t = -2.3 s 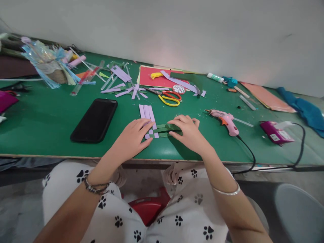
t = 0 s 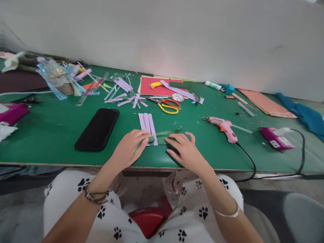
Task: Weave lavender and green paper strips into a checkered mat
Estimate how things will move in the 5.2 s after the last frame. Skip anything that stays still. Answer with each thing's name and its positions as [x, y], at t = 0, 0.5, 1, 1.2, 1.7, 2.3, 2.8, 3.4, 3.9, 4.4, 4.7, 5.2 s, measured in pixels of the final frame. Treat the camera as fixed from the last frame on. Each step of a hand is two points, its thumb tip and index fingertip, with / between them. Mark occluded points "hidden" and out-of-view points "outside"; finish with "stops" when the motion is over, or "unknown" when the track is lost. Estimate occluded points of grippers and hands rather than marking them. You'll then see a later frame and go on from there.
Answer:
pink hot glue gun: [224, 126] [219, 122] [211, 122] [208, 122] [179, 130] [177, 130] [181, 131] [190, 131] [200, 132] [206, 133] [208, 133] [225, 131]
left hand: [149, 139]/[156, 140] [149, 140]/[155, 141] [144, 134]/[151, 137] [142, 133]/[147, 138] [138, 133]/[144, 139] [139, 133]/[144, 139] stops
right hand: [168, 149]/[164, 141] [215, 128]/[213, 127] unknown

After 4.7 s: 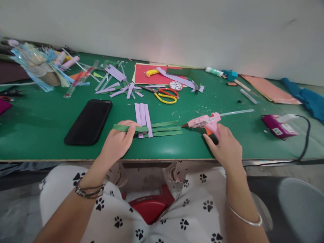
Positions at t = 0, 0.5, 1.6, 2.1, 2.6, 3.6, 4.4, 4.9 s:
pink hot glue gun: [209, 122] [227, 119] [224, 122] stops
woven lavender and green paper strips: [149, 125] [148, 125] [140, 116] [139, 116] [146, 122] [148, 124] stops
left hand: [133, 125]/[140, 132] [135, 124]/[140, 131] [144, 138]/[144, 134] [144, 138]/[144, 133] [151, 135]/[148, 118] [149, 132]/[151, 121] [149, 132]/[151, 120] [149, 135]/[150, 121]
right hand: [206, 133]/[212, 126] [218, 128]/[229, 123] [139, 122]/[141, 123] [136, 120]/[140, 124] [160, 122]/[156, 122] [169, 122]/[167, 122] [175, 125]/[172, 126] [177, 125]/[172, 126]

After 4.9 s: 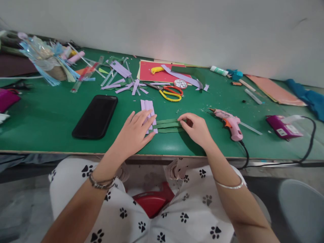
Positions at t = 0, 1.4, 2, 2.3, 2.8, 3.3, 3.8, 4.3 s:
left hand: [155, 132]/[156, 118] [159, 146]/[158, 128] [158, 146]/[158, 128] [156, 140]/[155, 118] [156, 138]/[159, 130] [160, 147]/[163, 133] stops
right hand: [182, 122]/[178, 123] [184, 123]/[181, 121] [184, 123]/[182, 122] [184, 124]/[182, 122] [186, 123]/[183, 121] [178, 129]/[175, 124] [170, 137]/[168, 126] [172, 137]/[169, 127]

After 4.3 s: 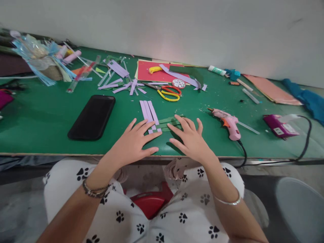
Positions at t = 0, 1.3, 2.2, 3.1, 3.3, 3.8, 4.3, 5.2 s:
left hand: [158, 147]/[161, 134] [157, 148]/[160, 134] [154, 142]/[155, 129] [149, 133]/[148, 127] [148, 132]/[147, 129] [147, 133]/[145, 126] [147, 131]/[144, 125] [158, 158]/[161, 135]
right hand: [170, 138]/[168, 127] [164, 142]/[167, 126] [162, 131]/[158, 125] [159, 133]/[158, 130] [158, 133]/[158, 130] [158, 133]/[157, 129] [158, 134]/[157, 130] [161, 133]/[160, 122]

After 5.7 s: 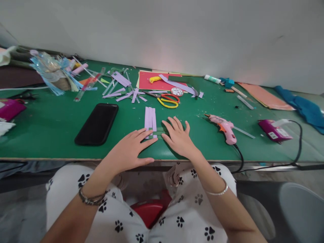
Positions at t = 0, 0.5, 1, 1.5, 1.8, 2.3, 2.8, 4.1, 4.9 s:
left hand: [153, 159]/[156, 140] [153, 158]/[156, 139] [154, 162]/[157, 142] [153, 143]/[154, 130] [151, 136]/[151, 131] [151, 135]/[150, 135] [150, 134]/[150, 134] [146, 134]/[154, 123] [146, 131]/[148, 123]
right hand: [162, 133]/[162, 123] [162, 134]/[162, 123] [177, 129]/[172, 127] [169, 126]/[173, 132] [167, 130]/[163, 125] [165, 135]/[164, 135] [162, 130]/[164, 133] [157, 136]/[155, 131] [158, 128]/[157, 130]

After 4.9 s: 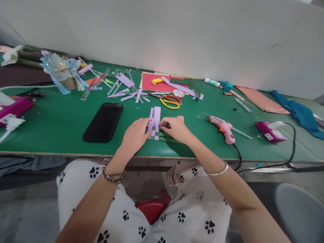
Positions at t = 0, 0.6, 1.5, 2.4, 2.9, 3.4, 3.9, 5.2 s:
left hand: [150, 129]/[152, 123] [150, 129]/[155, 121] [153, 127]/[147, 110] [155, 126]/[147, 108] [153, 125]/[148, 106] [151, 128]/[147, 110] [149, 127]/[147, 109] [151, 124]/[150, 108]
right hand: [161, 127]/[160, 129] [163, 130]/[162, 131] [160, 128]/[161, 131] [158, 131]/[159, 135] [162, 130]/[161, 136] [162, 130]/[164, 134] [162, 131]/[165, 134] [159, 133]/[161, 135]

